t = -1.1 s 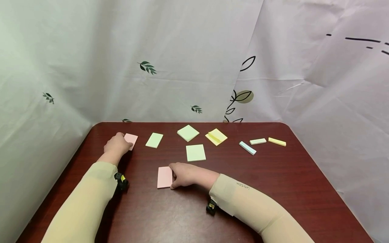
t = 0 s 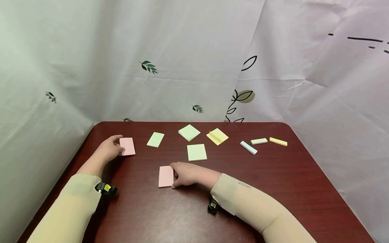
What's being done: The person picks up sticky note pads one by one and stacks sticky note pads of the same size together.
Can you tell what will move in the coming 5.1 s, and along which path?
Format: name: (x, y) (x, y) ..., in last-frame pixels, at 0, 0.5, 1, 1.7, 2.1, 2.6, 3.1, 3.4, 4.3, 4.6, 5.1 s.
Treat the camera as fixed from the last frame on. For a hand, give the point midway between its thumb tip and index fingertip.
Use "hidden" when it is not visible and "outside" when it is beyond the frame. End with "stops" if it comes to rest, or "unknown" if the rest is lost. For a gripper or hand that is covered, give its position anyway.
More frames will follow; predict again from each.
pink rectangular sticky note pad: (127, 146) (131, 152) (134, 164) (139, 177) (140, 179) stops
left hand: (117, 143) (122, 149) (126, 162) (132, 174) (132, 176) (132, 176) (137, 173) (141, 181) (138, 187) stops

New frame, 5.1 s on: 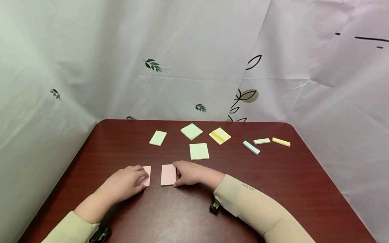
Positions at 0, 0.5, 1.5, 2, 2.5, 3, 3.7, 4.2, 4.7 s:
pink rectangular sticky note pad: (145, 176) (144, 176) (143, 176) (145, 175) (159, 174) (163, 174) (166, 174) stops
left hand: (140, 184) (139, 174) (135, 176) (137, 170) (150, 169) (155, 169) (158, 170) stops

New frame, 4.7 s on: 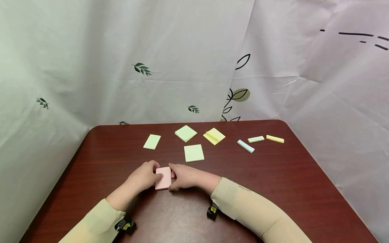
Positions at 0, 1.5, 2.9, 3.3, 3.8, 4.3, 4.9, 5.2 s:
left hand: (155, 174) (158, 175) (152, 168) (146, 168) (145, 164) (142, 147) (145, 140) (147, 140)

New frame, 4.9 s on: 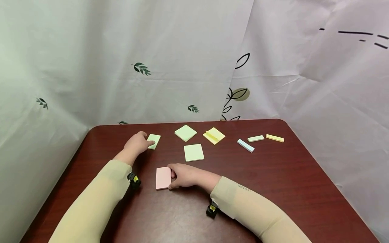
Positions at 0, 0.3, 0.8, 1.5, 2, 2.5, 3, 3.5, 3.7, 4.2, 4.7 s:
light green rectangular sticky note pad: (153, 142) (153, 141) (152, 141) (150, 142) (142, 144) (142, 145) (144, 154) (141, 172) (142, 175) stops
left hand: (145, 139) (147, 140) (146, 139) (142, 136) (134, 136) (132, 138) (133, 148) (134, 166) (135, 171) (138, 175) (137, 176)

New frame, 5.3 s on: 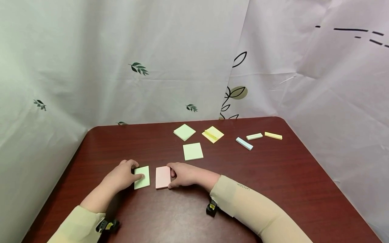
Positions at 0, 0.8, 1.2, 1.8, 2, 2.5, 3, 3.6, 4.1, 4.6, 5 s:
left hand: (135, 174) (142, 184) (142, 185) (141, 184) (141, 184) (140, 184) (140, 179) (136, 176) (135, 176) (134, 171) (136, 165)

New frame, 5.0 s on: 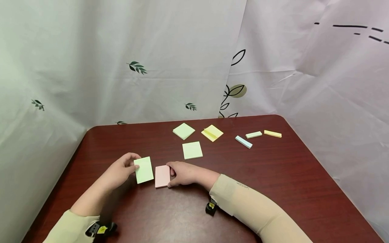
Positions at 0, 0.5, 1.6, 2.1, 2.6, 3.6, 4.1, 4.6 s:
light green rectangular sticky note pad: (143, 170) (158, 175) (161, 176) stops
left hand: (135, 164) (150, 170) (152, 173) (152, 173) (153, 172) (153, 172) (153, 168) (156, 162)
right hand: (164, 182) (163, 181) (164, 175) (165, 174) (165, 174) (166, 174) (166, 173) (186, 165)

